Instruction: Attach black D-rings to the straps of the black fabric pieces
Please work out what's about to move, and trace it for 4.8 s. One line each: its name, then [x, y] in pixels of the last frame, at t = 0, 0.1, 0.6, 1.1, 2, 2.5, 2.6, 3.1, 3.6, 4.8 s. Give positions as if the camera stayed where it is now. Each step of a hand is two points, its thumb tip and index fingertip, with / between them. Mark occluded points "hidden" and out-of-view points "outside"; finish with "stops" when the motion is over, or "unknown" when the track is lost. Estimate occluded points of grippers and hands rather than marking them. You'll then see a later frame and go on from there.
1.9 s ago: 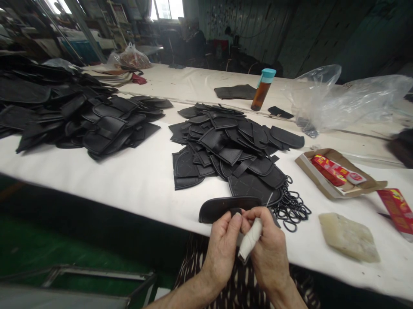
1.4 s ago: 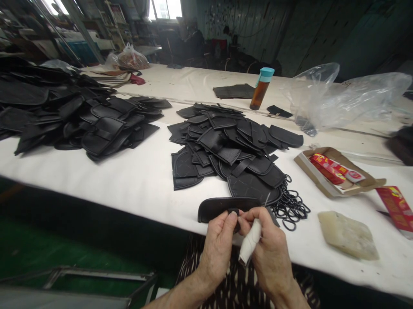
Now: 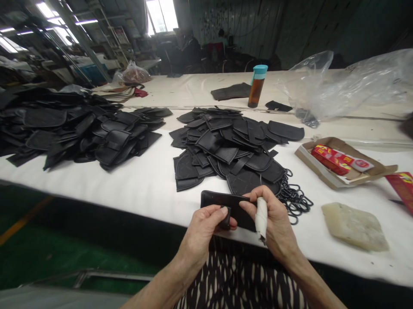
white-handled awl: [261, 218] [261, 217] [261, 217] [267, 208] outside outside outside outside outside [281, 220]
black fabric piece with strap: [228, 209] [229, 209] [229, 208] [231, 205] [236, 201] [229, 195] [227, 195] [230, 195] [235, 199] [229, 203]
left hand: [229, 207]/[235, 220] [229, 206]/[236, 220] [229, 206]/[233, 217] [233, 203]/[236, 212] [234, 201]/[234, 208] unknown
right hand: [244, 202]/[251, 206] [244, 202]/[251, 206] [244, 201]/[250, 205] [246, 196]/[253, 197] [385, 247]/[357, 231] outside outside [379, 212]/[386, 232] [380, 224]/[375, 245] [259, 203]/[258, 215]

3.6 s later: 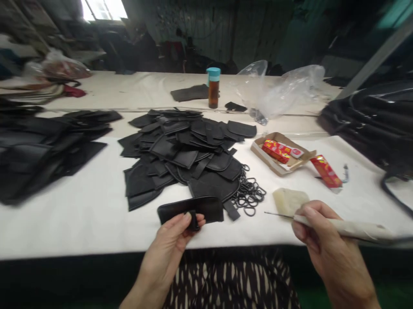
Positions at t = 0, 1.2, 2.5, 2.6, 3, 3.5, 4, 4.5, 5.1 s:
white-handled awl: [339, 227] [232, 223] [270, 236] [270, 236] [275, 238] [274, 231] [274, 227] [276, 230] [280, 233]
black fabric piece with strap: [191, 211] [195, 214] [196, 214] [196, 213] [196, 212] [112, 164] outside stops
black fabric piece with strap: [143, 180] [143, 180] [143, 180] [143, 180] [143, 180] [143, 180] [145, 181] [148, 179] [161, 217]
small bunch of black fabric pieces: hidden hidden hidden hidden hidden [150, 175] [153, 173] [158, 172] [157, 187]
left hand: [192, 215]/[194, 216] [187, 221]/[195, 221] [183, 217]/[188, 224] [183, 216]/[187, 223] [183, 214]/[187, 219] [88, 174]/[96, 168] [148, 192]/[139, 174] [135, 192]/[151, 176] [153, 237]/[168, 209]
right hand: [302, 205]/[302, 224] [211, 211]/[214, 223] [241, 221]/[243, 227] [242, 221]/[245, 225] [246, 220]/[249, 223] [249, 217]/[249, 228] [252, 214]/[252, 228] unknown

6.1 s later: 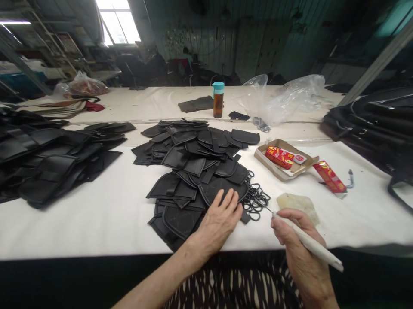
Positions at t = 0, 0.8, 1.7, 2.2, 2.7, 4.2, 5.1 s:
white-handled awl: [307, 239] [244, 233] [251, 229] [232, 231] [222, 237] [235, 225] [226, 277]
black fabric piece with strap: [223, 192] [178, 220] [211, 243] [216, 250] [209, 246] [212, 234] [204, 225]
black D-ring: hidden [237, 212] [246, 207] [224, 204] [212, 210] [213, 209] [206, 243]
left hand: [234, 217]/[243, 208] [185, 201]/[190, 203] [213, 215]/[215, 227] [217, 219]/[217, 235] [214, 216]/[216, 217] [203, 220]/[202, 226] [207, 227]/[216, 235]
right hand: [275, 218]/[278, 217] [241, 216]/[236, 214] [253, 211]/[244, 207] [236, 211]/[224, 209] [223, 223]/[213, 224] [219, 209]/[225, 210] [217, 248]/[217, 258]

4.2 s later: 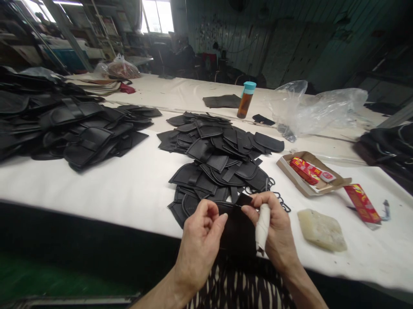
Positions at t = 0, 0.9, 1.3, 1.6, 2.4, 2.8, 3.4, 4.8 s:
white-handled awl: [262, 227] [249, 275] [240, 257] [241, 257] [240, 255] [252, 233] [258, 238] [313, 247]
black fabric piece with strap: [232, 230] [224, 220] [224, 221] [223, 222] [221, 223] [221, 223] [223, 220] [223, 219]
black D-ring: [240, 206] [229, 237] hidden hidden hidden hidden hidden hidden
left hand: [230, 214]/[226, 220] [230, 221]/[238, 231] [222, 222]/[237, 230] [232, 228]/[243, 235] [231, 225]/[236, 247] [226, 225]/[236, 236] [227, 221]/[233, 230] [227, 222]/[231, 230]
right hand: [245, 207]/[253, 209] [239, 244]/[240, 255] [235, 235]/[236, 240] [235, 236]/[237, 243] [233, 237]/[237, 244] [243, 218]/[250, 220] [244, 214]/[253, 221] [280, 225]/[288, 223]

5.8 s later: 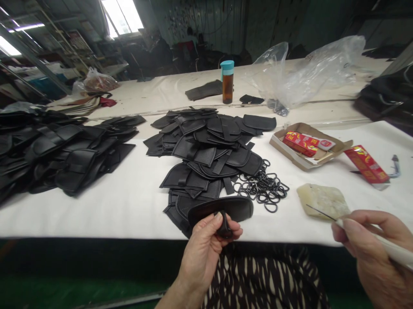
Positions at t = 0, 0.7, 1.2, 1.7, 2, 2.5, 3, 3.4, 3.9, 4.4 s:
white-handled awl: [381, 245] outside [377, 210] outside [349, 225] [285, 218] [275, 217] [270, 221] [306, 230] [282, 254]
black fabric piece with strap: [220, 211] [211, 204] [211, 204] [222, 207] [223, 208] stops
left hand: [224, 213]/[230, 217] [232, 211]/[232, 208] [231, 212]/[231, 209] [226, 211]/[232, 212] [226, 212]/[234, 215] [226, 215]/[237, 216] [225, 215]/[237, 218] [223, 212]/[232, 216] [219, 211]/[228, 216] [218, 212]/[226, 221]
right hand: [343, 218]/[348, 227] [368, 198]/[367, 219] [344, 193]/[349, 212] [370, 202]/[374, 220] [319, 207]/[314, 216] [263, 204]/[262, 218] [252, 206]/[252, 220] [245, 211]/[249, 224] [270, 213]/[271, 227] [253, 233]/[256, 228]

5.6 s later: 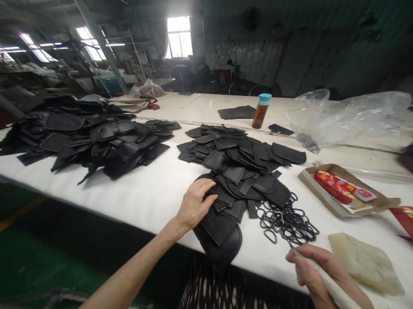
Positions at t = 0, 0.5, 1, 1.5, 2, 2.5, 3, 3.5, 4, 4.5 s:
white-handled awl: hidden hidden hidden [335, 293] [276, 245] [273, 242] [268, 238] [265, 236] [275, 235] [258, 245]
black fabric piece with strap: [218, 227] [218, 227] [227, 225] [241, 236] [250, 254] [248, 253] [256, 254] [251, 260] [250, 264] [242, 263]
black D-ring: [270, 236] [270, 236] [270, 236] [270, 236] [267, 221] [264, 215] [263, 216] [263, 214] [263, 211] [246, 219]
left hand: [219, 195]/[218, 186] [215, 188]/[214, 179] [218, 224]/[215, 204] [237, 206]/[229, 204] [243, 219]/[237, 224] [242, 218]/[237, 222] [253, 218]/[252, 221] [250, 223]/[253, 222] [250, 223]/[252, 226] [247, 224]/[248, 215]

